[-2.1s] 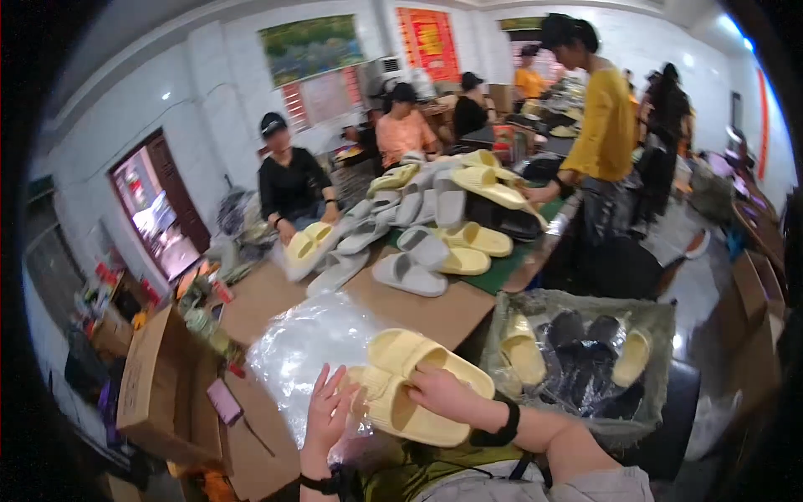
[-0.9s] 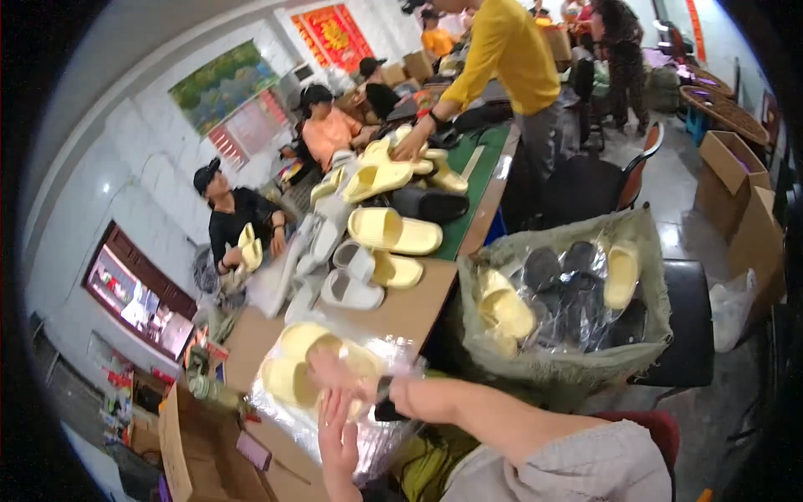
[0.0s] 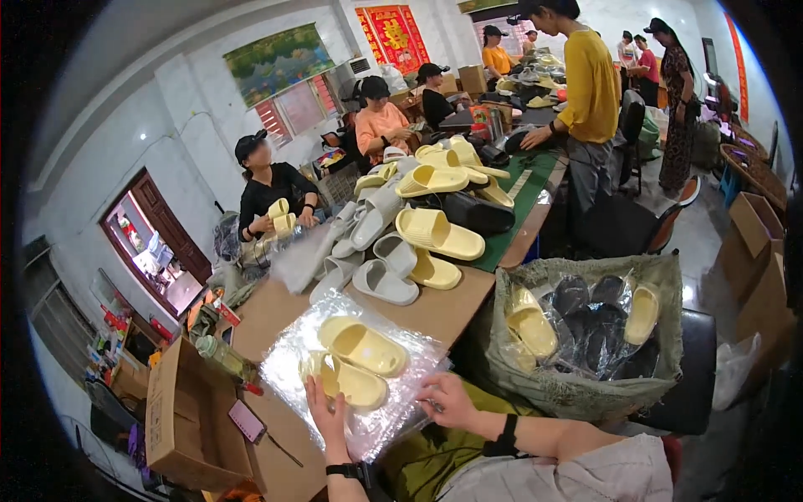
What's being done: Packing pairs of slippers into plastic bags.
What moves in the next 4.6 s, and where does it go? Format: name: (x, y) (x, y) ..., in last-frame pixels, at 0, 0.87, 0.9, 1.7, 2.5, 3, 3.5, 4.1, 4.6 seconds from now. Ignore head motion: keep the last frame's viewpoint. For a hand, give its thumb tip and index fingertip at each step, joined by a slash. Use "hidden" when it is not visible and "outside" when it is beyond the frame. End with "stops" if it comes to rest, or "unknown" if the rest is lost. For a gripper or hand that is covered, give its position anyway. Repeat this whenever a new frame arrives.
right hand: (423, 400)/(421, 394) (453, 415)/(457, 368) (453, 416)/(456, 369) (446, 426)/(439, 381) (443, 423)/(437, 380) (446, 421)/(442, 379) (447, 419)/(443, 375) (442, 423)/(441, 376) (540, 400)/(555, 387)

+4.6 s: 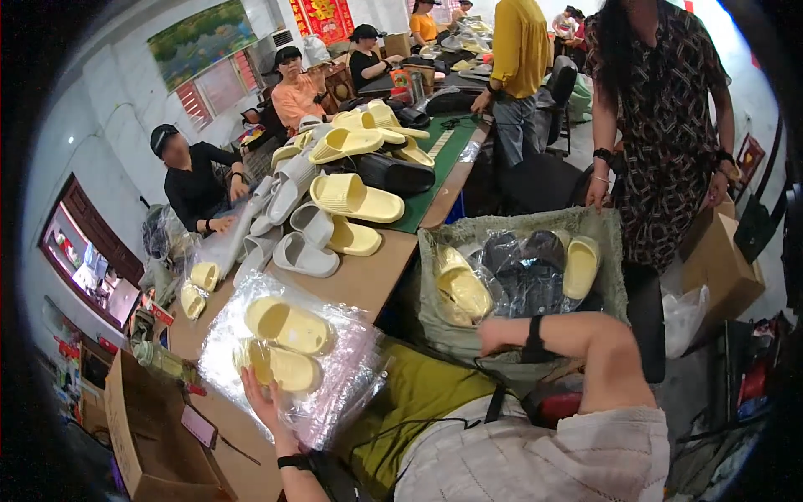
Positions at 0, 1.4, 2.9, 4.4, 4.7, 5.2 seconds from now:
green woven sack of slippers: (521, 289) (524, 291) (524, 277) (547, 287) stops
right hand: (482, 358)/(495, 343) (618, 292)/(641, 305) (437, 272)/(444, 243) (463, 279)/(468, 253) (487, 304)/(494, 286) (480, 290)/(491, 269)

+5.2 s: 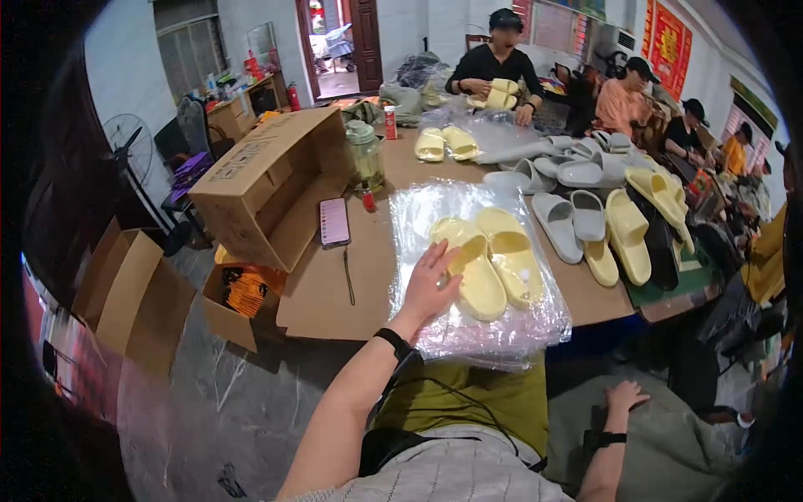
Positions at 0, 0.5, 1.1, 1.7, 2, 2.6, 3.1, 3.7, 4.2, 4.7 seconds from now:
pair of yellow slippers: (488, 261) (488, 261) (479, 256) (475, 255) (478, 254) (483, 254) (483, 257) (482, 258) (469, 255) (490, 254)
right hand: (605, 388)/(624, 385) (560, 316)/(569, 301) (491, 272)/(506, 244) (494, 271)/(505, 255) (492, 267)/(501, 256) (492, 269)/(500, 258) (498, 271)/(506, 261) (503, 270)/(510, 261) (500, 271)/(506, 262) (492, 267)/(501, 259)

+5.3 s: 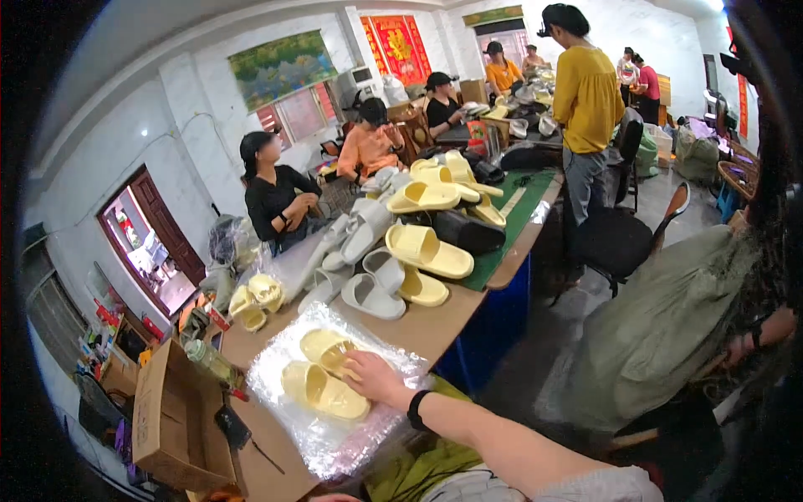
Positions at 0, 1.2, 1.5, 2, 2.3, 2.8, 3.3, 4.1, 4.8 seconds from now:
left hand: (336, 501)/(348, 498) (363, 501)/(372, 497) (374, 499)/(380, 493) (375, 481)/(380, 483) (387, 475)/(386, 475) (382, 498)/(379, 497) (374, 490)/(378, 490) (381, 501)/(385, 499) (379, 499)/(378, 495)
right hand: (344, 377)/(345, 365) (331, 381)/(333, 368) (337, 368)/(337, 356) (653, 311)/(655, 313) (685, 383)/(687, 397) (538, 300)/(536, 298) (369, 376)/(368, 368) stops

